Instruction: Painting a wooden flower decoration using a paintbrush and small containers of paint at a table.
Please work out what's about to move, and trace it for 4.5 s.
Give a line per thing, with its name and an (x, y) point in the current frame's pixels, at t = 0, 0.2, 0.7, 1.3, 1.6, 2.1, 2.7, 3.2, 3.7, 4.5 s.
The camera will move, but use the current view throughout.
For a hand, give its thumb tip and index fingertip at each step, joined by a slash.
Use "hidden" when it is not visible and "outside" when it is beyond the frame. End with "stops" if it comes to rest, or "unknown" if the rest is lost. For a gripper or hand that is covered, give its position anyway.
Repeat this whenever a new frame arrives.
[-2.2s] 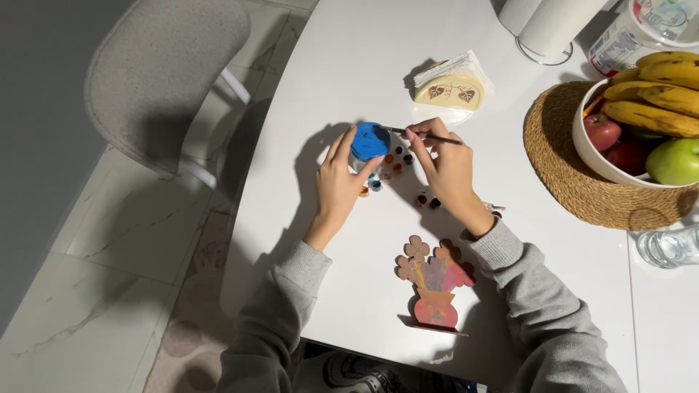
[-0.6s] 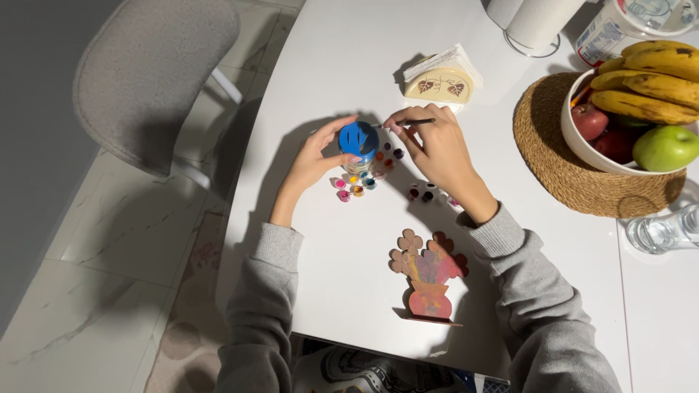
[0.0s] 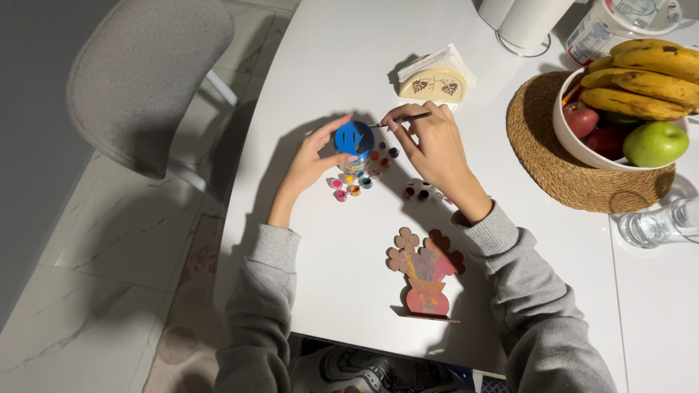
thin dark paintbrush: (398, 120) (401, 119) (442, 132) (533, 243) (529, 252) (545, 264) (541, 264) (542, 261) (533, 239) (505, 251)
glass jar with blue lid: (354, 145) (355, 144) (363, 160) stops
left hand: (355, 161)/(347, 116) (356, 161)/(348, 116) (355, 165)/(340, 121) (387, 214)/(390, 193) (389, 227)/(393, 208) (394, 226)/(394, 191) (387, 232)/(385, 198) (390, 232)/(387, 199) (405, 228)/(403, 193) (398, 236)/(396, 206)
right hand: (388, 124)/(388, 121) (388, 122)/(389, 120) (429, 131)/(427, 128) (534, 239)/(516, 236) (527, 249)/(520, 248) (530, 252)/(537, 257) (531, 252)/(532, 252) (526, 250)/(530, 252) (502, 222)/(508, 229) (481, 235)/(489, 244)

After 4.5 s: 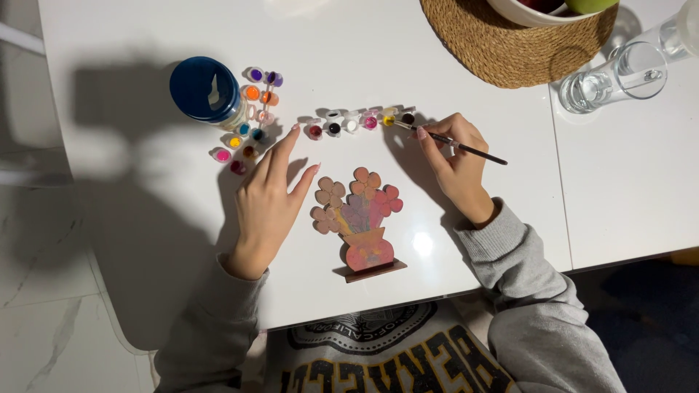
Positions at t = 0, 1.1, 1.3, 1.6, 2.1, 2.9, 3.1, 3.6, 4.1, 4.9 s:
thin dark paintbrush: (450, 142) (450, 143) (452, 142) (463, 134) (454, 161) (448, 191) (453, 189) (448, 191) (453, 186) (449, 169)
left hand: (318, 164)/(299, 129) (317, 165)/(300, 129) (316, 164)/(298, 128) (318, 164)/(300, 128) (342, 182)/(337, 164) (340, 218)/(364, 211) stops
right hand: (420, 129)/(430, 136) (423, 129)/(431, 138) (422, 129)/(431, 137) (428, 121)/(438, 127) (436, 155)/(441, 157) (418, 184)/(425, 187) (423, 181)/(430, 184) (417, 185)/(423, 187) (426, 180)/(431, 182) (427, 168)/(426, 165)

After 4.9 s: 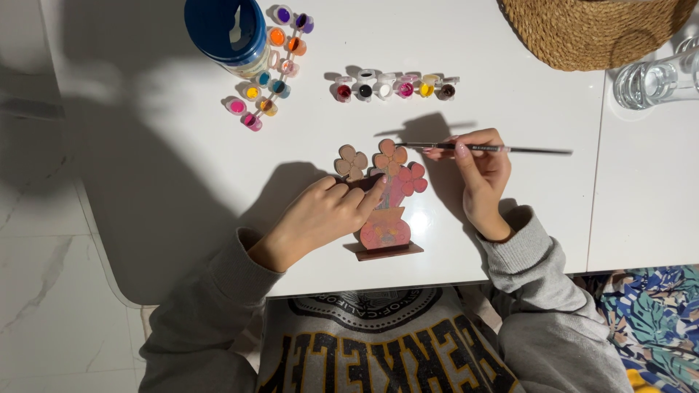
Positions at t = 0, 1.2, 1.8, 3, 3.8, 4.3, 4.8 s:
thin dark paintbrush: (484, 148) (506, 147) (499, 144) (491, 152) (484, 147) stops
left hand: (354, 192)/(382, 181) (376, 215)/(378, 198) (373, 211)/(370, 192) (349, 206)/(334, 178) stops
right hand: (459, 144)/(458, 141) (487, 143)/(481, 145) (479, 141)/(474, 142) (461, 149)/(458, 150) (454, 146)/(450, 146) stops

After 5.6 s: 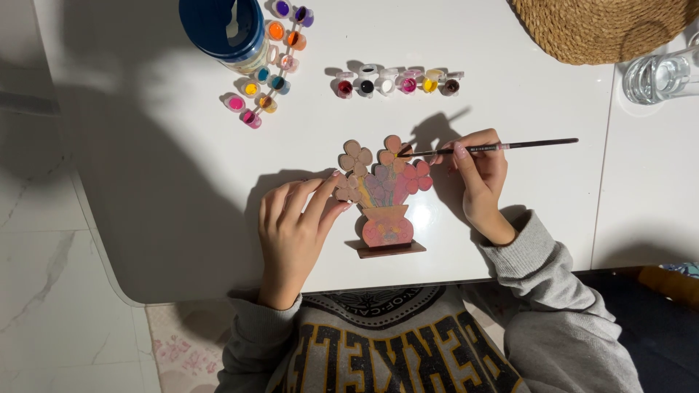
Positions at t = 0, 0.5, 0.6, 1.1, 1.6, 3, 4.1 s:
thin dark paintbrush: (487, 147) (494, 147) (500, 143) (507, 136) (509, 117) (507, 111) (487, 124)
right hand: (458, 145)/(455, 147) (468, 142)/(465, 142) (478, 138)/(474, 139) (490, 130)/(483, 134) (475, 95)/(478, 100) (472, 94)/(475, 99) (459, 127)/(454, 128)

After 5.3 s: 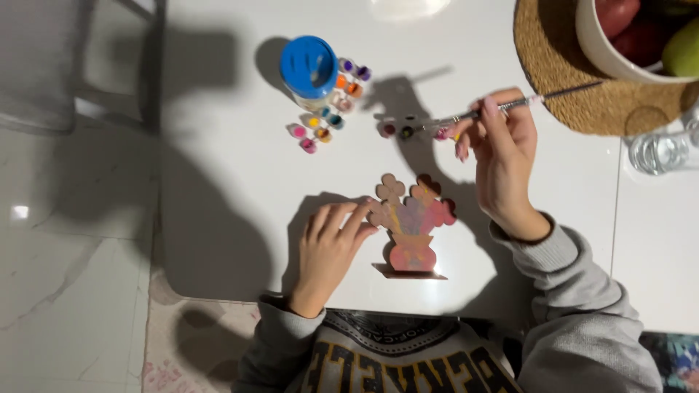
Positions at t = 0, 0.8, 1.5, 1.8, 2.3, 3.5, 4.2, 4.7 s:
thin dark paintbrush: (502, 107) (380, 20) (379, 14) (388, 7) (380, 9) (530, 92) (515, 197) (429, 47)
left hand: (377, 229)/(368, 204) (382, 229)/(369, 204) (381, 226)/(370, 201) (380, 225)/(369, 200) (382, 226)/(372, 200) (383, 226)/(371, 203) (387, 232)/(378, 210) (393, 238)/(381, 215)
right hand: (492, 100)/(483, 104) (341, 33)/(350, 41) (340, 25)/(351, 38) (348, 18)/(357, 32) (344, 19)/(354, 32) (507, 89)/(508, 89) (499, 193)/(492, 196) (377, 58)/(371, 68)

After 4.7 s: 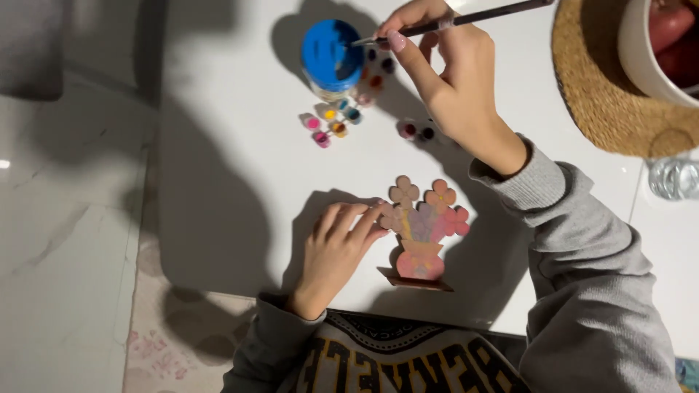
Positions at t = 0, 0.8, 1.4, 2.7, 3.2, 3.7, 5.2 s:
thin dark paintbrush: (451, 22) (411, 18) (406, 25) (376, 0) outside outside outside
right hand: (392, 30)/(383, 43) (371, 27)/(369, 28) (372, 27)/(372, 23) (356, 8)/(370, 10) (346, 14)/(358, 14) (348, 9)/(356, 7) outside

